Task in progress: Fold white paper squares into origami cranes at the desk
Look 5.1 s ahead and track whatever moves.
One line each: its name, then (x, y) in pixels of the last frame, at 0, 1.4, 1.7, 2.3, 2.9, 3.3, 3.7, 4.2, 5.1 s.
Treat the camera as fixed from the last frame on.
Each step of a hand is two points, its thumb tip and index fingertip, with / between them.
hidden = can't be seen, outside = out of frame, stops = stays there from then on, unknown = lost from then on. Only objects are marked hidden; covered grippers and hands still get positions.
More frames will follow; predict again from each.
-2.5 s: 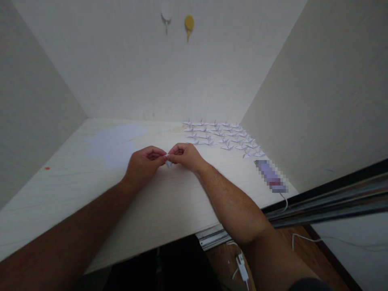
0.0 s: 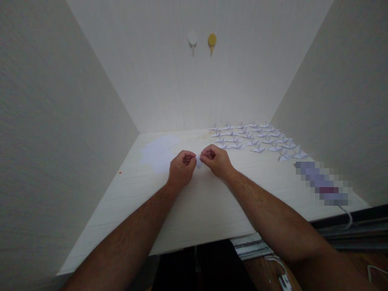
left hand: (196, 158)/(196, 157) (197, 158)/(192, 157) (199, 162)/(197, 157) (202, 165)/(198, 163) (200, 161)/(197, 160) (200, 161)/(197, 159) (200, 161)/(197, 161) (199, 160)/(196, 162) (197, 158)/(194, 160)

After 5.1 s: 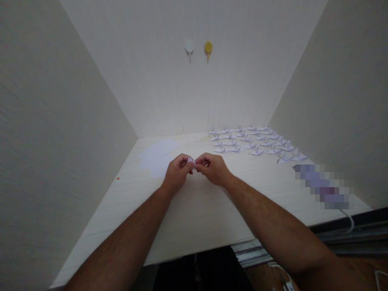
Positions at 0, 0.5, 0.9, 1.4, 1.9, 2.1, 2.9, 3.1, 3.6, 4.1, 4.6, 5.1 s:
right hand: (195, 166)/(196, 164) (197, 164)/(198, 167) (198, 164)/(200, 168) (197, 166)/(199, 169) (198, 163)/(198, 164) (200, 160)/(199, 163) (198, 159)/(200, 164) (197, 161)/(198, 165) (203, 151)/(207, 155) (196, 161)/(198, 161) (197, 162)/(197, 163) (199, 161)/(200, 161)

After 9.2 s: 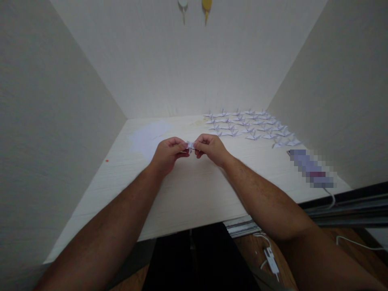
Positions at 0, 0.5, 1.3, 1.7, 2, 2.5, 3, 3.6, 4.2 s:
left hand: (189, 144)/(186, 147) (189, 148)/(190, 150) (188, 149)/(186, 152) (185, 152)/(185, 154) (186, 151)/(185, 153) (183, 149)/(184, 151) (185, 148)/(181, 151) (192, 150)/(188, 151) (191, 148)/(190, 144)

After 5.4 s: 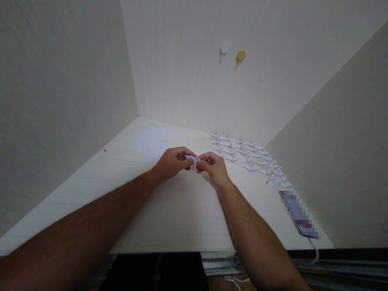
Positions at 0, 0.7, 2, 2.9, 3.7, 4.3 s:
white origami crane: (194, 162) (197, 158) (195, 159) (191, 161) (188, 164) (243, 171)
left hand: (197, 162)/(195, 159) (192, 154)/(187, 159) (195, 158)/(191, 160) (188, 155)/(188, 157) (188, 156)/(187, 158) (192, 157)/(190, 161)
right hand: (196, 163)/(200, 160) (206, 159)/(204, 164) (202, 163)/(201, 166) (197, 163)/(198, 152) (194, 162)/(192, 162) (252, 171)/(251, 173)

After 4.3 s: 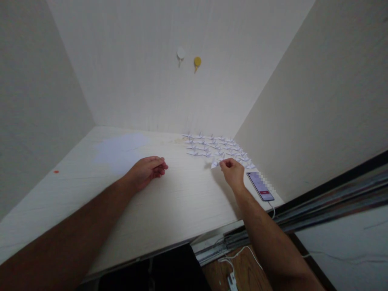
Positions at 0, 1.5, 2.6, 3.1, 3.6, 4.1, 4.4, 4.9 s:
white origami crane: (215, 164) (227, 166) stops
white paper square: hidden hidden hidden hidden (133, 143) (141, 144) (140, 141) (155, 147)
left hand: (166, 161)/(164, 165) (167, 163)/(165, 166) (168, 169)/(168, 164) (158, 156)/(155, 153) (141, 147)/(131, 143) (137, 146)/(132, 147) (133, 144)/(129, 146) (148, 154)/(144, 155)
right hand: (222, 162)/(221, 164) (233, 166)/(233, 169) (175, 154)/(175, 157) (171, 158)/(171, 162) (171, 158)/(170, 163) (172, 159)/(170, 163) (174, 157)/(173, 161) (176, 153)/(174, 154)

